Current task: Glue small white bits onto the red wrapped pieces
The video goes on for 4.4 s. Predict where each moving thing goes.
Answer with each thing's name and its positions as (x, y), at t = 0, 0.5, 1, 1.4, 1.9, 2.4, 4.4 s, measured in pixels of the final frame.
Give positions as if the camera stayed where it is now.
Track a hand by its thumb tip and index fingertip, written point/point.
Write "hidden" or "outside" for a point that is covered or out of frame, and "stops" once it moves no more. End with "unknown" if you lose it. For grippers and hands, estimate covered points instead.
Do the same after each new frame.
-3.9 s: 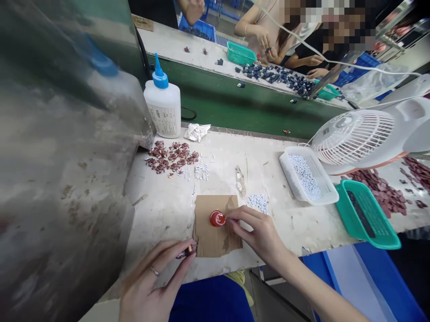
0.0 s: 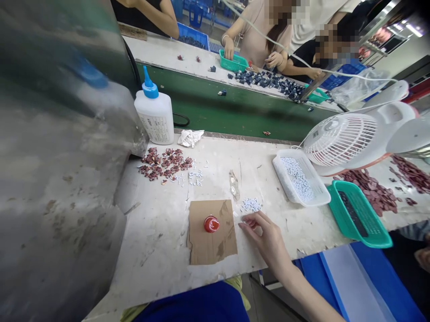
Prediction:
small dark red piece: hidden (177, 268) (181, 265) (185, 263) (201, 260) (204, 258) hidden
tiny white bit: hidden (241, 216) (219, 223) (218, 221) (210, 253) (207, 252) hidden
right hand: (244, 222)/(245, 223) (245, 220)/(241, 222) (226, 225)/(219, 227) (227, 226)/(218, 226) (217, 255)/(209, 257) (221, 261)/(205, 256) (247, 212)/(241, 211)

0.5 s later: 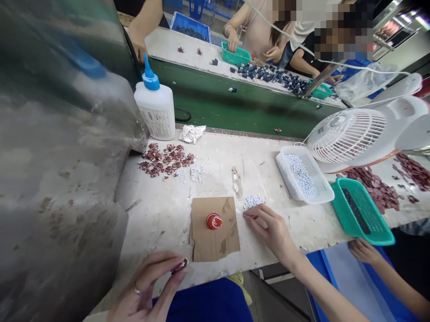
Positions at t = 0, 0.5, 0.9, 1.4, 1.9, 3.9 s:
small dark red piece: (179, 266) (184, 263) (188, 260) (204, 257) (208, 256) hidden
tiny white bit: (243, 213) (221, 220) (220, 218) (214, 251) (211, 250) hidden
right hand: (248, 217)/(244, 219) (229, 223)/(222, 224) (230, 223)/(221, 223) (221, 253)/(214, 256) (225, 259)/(209, 255) (249, 209)/(244, 208)

